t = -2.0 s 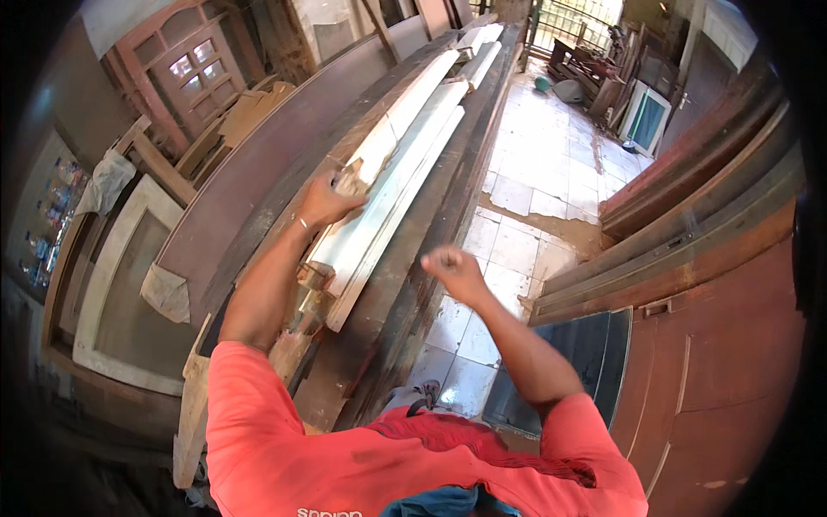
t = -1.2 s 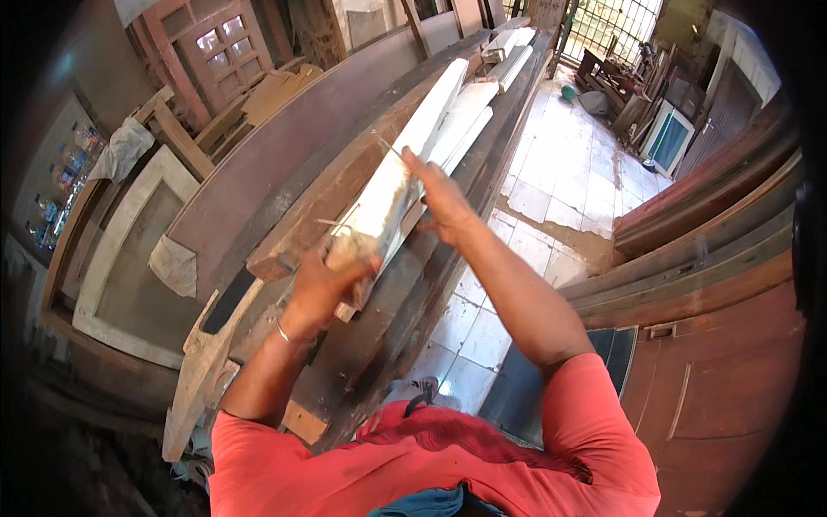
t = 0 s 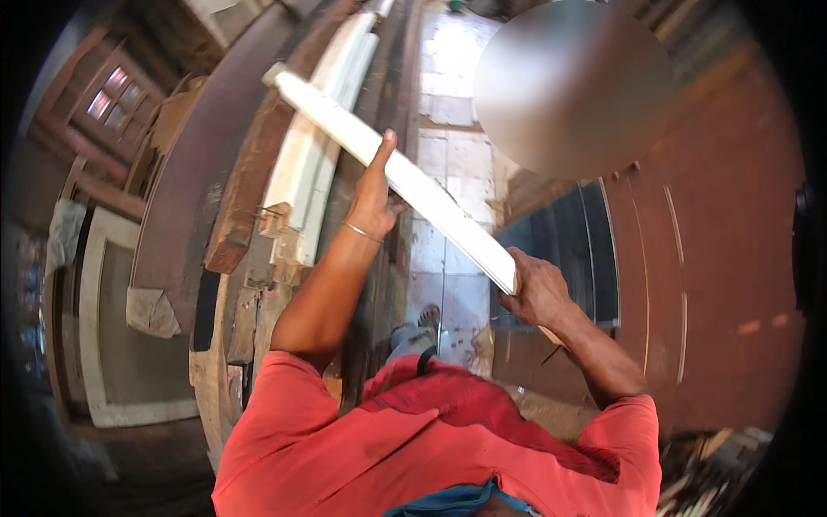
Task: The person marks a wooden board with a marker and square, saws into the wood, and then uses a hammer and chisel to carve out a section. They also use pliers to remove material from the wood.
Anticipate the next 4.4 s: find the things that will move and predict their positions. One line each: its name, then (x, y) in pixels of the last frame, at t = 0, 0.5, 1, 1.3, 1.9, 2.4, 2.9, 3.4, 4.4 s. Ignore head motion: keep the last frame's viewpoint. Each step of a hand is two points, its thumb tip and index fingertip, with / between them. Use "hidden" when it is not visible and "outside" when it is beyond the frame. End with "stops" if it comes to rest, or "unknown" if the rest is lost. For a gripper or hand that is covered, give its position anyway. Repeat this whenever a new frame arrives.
white painted wooden beam with mortise holes: (401, 177) (568, 477) outside (567, 516) (563, 504) (561, 508) (562, 497) (571, 506) (571, 500)
bent metal nail: (452, 200) (570, 474) outside (568, 513) (563, 504) (560, 507) (557, 505) (564, 516) outside
left hand: (388, 136)/(397, 156) (553, 453)/(557, 435) (568, 500)/(568, 492) (574, 494)/(571, 492) (569, 490)/(567, 488) (564, 490)/(563, 489) (563, 490)/(556, 485) (551, 511)/(562, 504) (575, 503)/(594, 491)
right hand: (506, 297)/(514, 252) outside/(577, 510) outside outside outside outside outside outside outside

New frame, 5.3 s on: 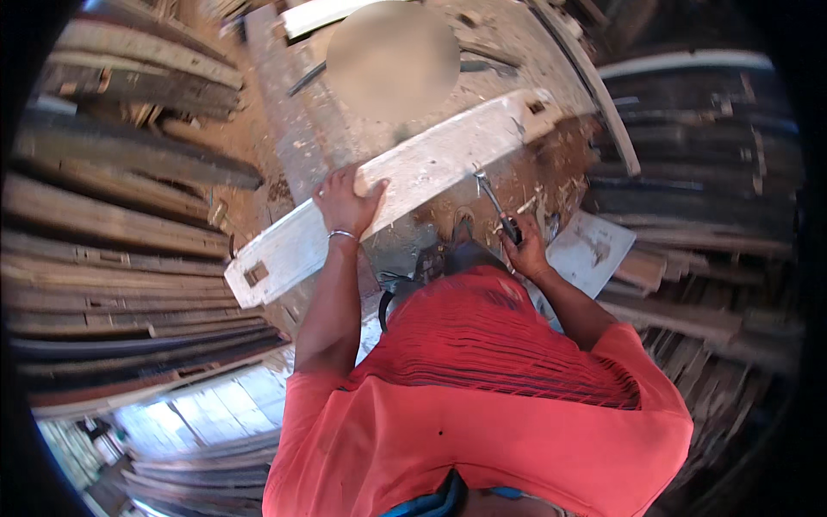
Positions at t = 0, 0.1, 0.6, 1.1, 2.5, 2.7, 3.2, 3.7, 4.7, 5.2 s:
white painted wooden beam with mortise holes: (398, 181) (391, 182) (413, 153) (412, 142) (421, 176) (419, 174) (420, 176) (426, 174) (429, 168) (430, 164)
black-handled pincer pliers: (498, 207) (518, 219) (548, 334) (588, 339) (548, 122) (547, 111) (548, 113) (545, 128) (545, 137) (545, 106)
bent metal nail: (477, 169) (502, 186) hidden hidden hidden hidden hidden hidden hidden hidden
left hand: (386, 184)/(358, 165) (380, 182)/(354, 165) (367, 171)/(336, 160) (360, 165)/(329, 157) (374, 183)/(353, 171) (375, 182)/(353, 171) (375, 186)/(353, 177) (400, 163)/(371, 154) (449, 124)/(418, 143) (448, 120)/(418, 136)
right hand: (503, 232)/(508, 215) (513, 245)/(521, 231) (533, 347)/(539, 345) (570, 350)/(574, 348) (568, 144)/(563, 138) (568, 131)/(565, 126) (557, 129)/(557, 123) (562, 160)/(569, 162) (558, 159)/(562, 159) (567, 122)/(552, 119)

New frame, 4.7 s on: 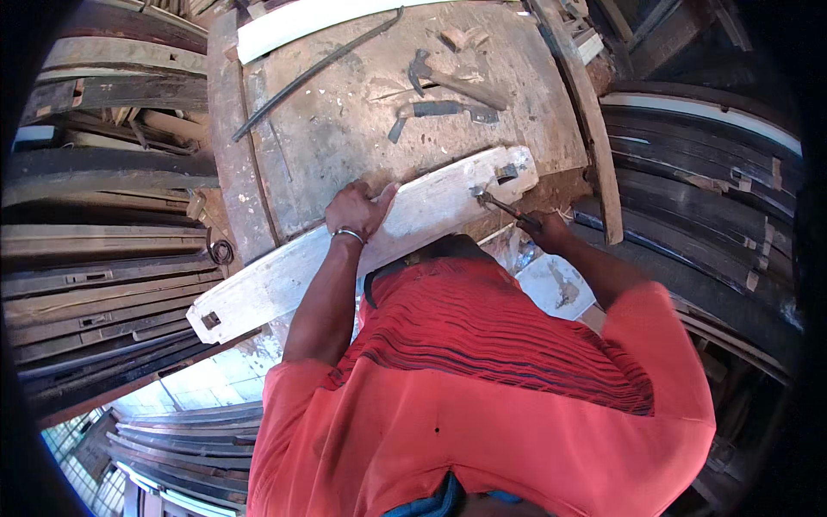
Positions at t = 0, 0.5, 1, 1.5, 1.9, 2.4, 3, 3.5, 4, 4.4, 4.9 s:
white painted wooden beam with mortise holes: (368, 233) (371, 228) (370, 227) (374, 228) (374, 228) (380, 223) (378, 218) (382, 218) (376, 215) (369, 222) (380, 223)
black-handled pincer pliers: (508, 209) (503, 187) (509, 195) (503, 177) (505, 193) (572, 183) (483, 188) (567, 209) (566, 242) (516, 256) (524, 254)
bunch of bent nails and wire: (479, 195) (469, 188) (472, 185) (469, 187) (468, 193) (581, 140) hidden hidden (546, 195) (526, 191) (498, 185)
left hand: (394, 187)/(363, 198) (393, 183)/(364, 191) (393, 182)/(361, 186) (391, 186)/(360, 190) (389, 186)/(357, 190) (393, 198)/(361, 191) (390, 194)/(358, 187) (388, 191)/(357, 187) (387, 187)/(359, 184) (387, 186)/(366, 179) (513, 197)/(515, 204)
right hand: (523, 228)/(530, 224) (539, 198)/(523, 187) (529, 208)/(528, 200) (548, 178)/(539, 169) (535, 213)/(536, 206) (559, 200)/(554, 209) (510, 199)/(514, 192) (570, 208)/(557, 211) (558, 267)/(558, 264) (510, 281)/(513, 274) (519, 286)/(525, 266)

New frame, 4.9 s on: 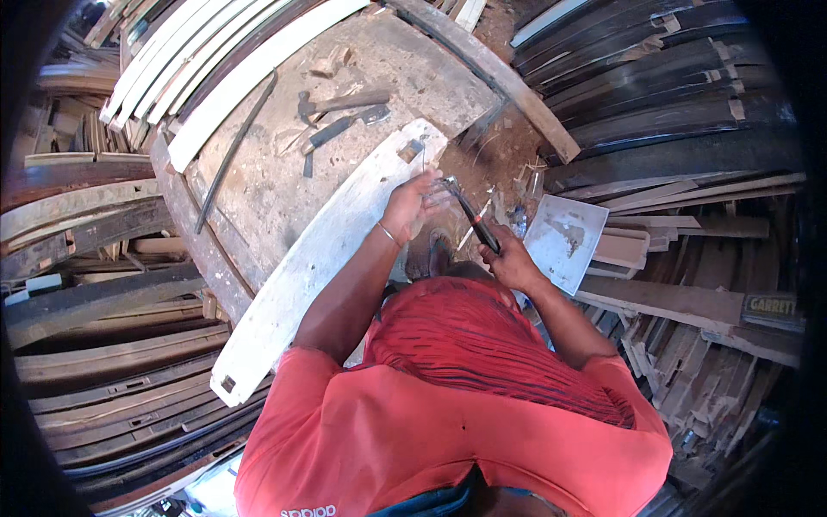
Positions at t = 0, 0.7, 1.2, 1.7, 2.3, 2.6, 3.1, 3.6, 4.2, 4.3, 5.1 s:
white painted wooden beam with mortise holes: (320, 248) (322, 244) (314, 259) (308, 261) (320, 254) (319, 256) (316, 261) (315, 262) (319, 258) (319, 257) (325, 249)
black-handled pincer pliers: (472, 216) (467, 126) (430, 121) (456, 112) (456, 119) (442, 110) (432, 113) (465, 122) (442, 110) (445, 109) (465, 109)
bunch of bent nails and wire: (429, 168) (384, 184) (382, 191) (386, 183) (378, 170) (375, 159) (380, 168) (376, 169) (378, 176) stops
left hand: (426, 169)/(439, 174) (386, 184)/(385, 181) (391, 179)/(389, 175) (394, 180)/(391, 174) (379, 162)/(376, 157) (370, 153)/(365, 147) (380, 159)/(376, 156) (381, 161)/(375, 157) (382, 169)/(377, 164) stops
right hand: (482, 248)/(480, 226) (498, 142)/(477, 134) (457, 112)/(450, 106) (483, 89)/(469, 87) (500, 122)/(473, 114) (484, 111)/(455, 109) (450, 90)/(436, 86) (508, 120)/(475, 104) (469, 88)/(442, 79) (470, 85)/(443, 77) (494, 92)/(477, 79)

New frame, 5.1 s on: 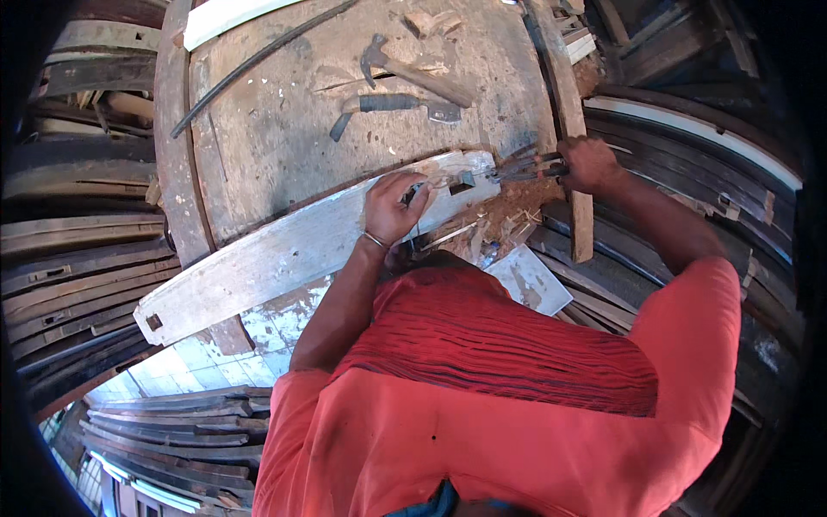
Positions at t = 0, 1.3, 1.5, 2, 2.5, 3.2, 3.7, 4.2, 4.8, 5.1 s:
white painted wooden beam with mortise holes: (317, 237) (283, 248) (283, 248) (283, 248) (283, 248) (283, 248) (283, 248) (283, 248) (278, 256) (269, 247)
black-handled pincer pliers: (530, 168) (411, 275) (378, 231) (318, 176) (318, 176) (318, 176) (318, 176) (318, 176) (311, 154) (305, 114)
bunch of bent nails and wire: (416, 194) (314, 184) (257, 207) (245, 253) (362, 320) (433, 393) hidden hidden hidden hidden
left hand: (429, 190)/(423, 181) (295, 174)/(316, 171) (234, 205)/(249, 200) (230, 252)/(234, 233) (346, 286)/(350, 270) (364, 353)/(363, 344) (288, 345)/(287, 340) (316, 332)/(307, 322) (286, 262)/(299, 233) (280, 270)/(285, 212)
right hand: (569, 177)/(562, 151) (423, 318)/(416, 284) (381, 274)/(383, 243) (278, 289)/(275, 257) (364, 341)/(382, 307) (431, 391)/(436, 384) (465, 380)/(473, 378) (421, 349)/(429, 343) (314, 178)/(323, 145) (326, 133)/(341, 95)

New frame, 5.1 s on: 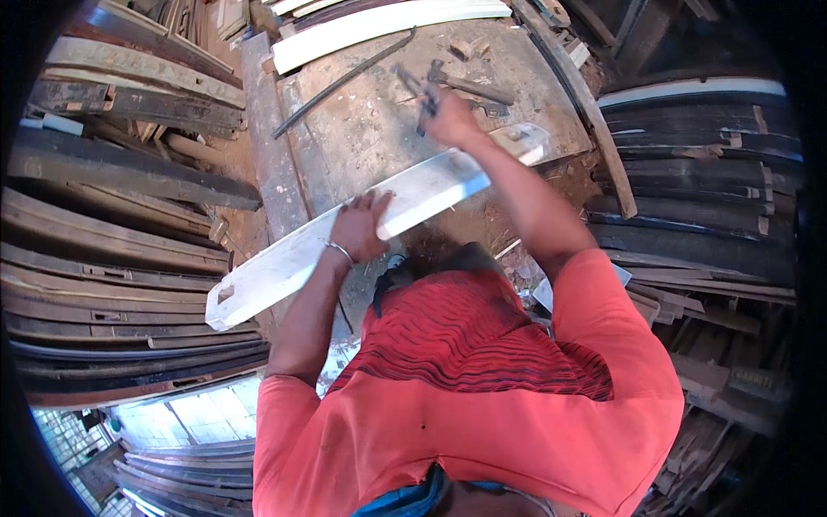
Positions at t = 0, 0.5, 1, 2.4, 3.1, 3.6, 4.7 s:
white painted wooden beam with mortise holes: (377, 217) (371, 165) (394, 160) (401, 184) (404, 172) stops
black-handled pincer pliers: (416, 93) (564, 139) (565, 120) stops
claw hammer with wooden handle: (470, 87) (470, 87) (470, 87) (470, 87) (456, 88) (564, 116) (648, 82)
small wooden offcut blocks: (468, 49) (468, 49) (468, 49) (577, 123) hidden hidden hidden
left hand: (382, 246)/(388, 192) (385, 164)/(342, 153) (375, 161)/(342, 166) (378, 175)/(354, 187) (384, 172)/(359, 171) (386, 170)/(361, 158) (384, 164)/(361, 154)
right hand: (422, 118)/(427, 93) (546, 158)/(553, 150) (515, 82)/(520, 66) (567, 113)/(569, 115) (469, 101)/(466, 93) (570, 105)/(555, 120) (627, 89)/(602, 95)

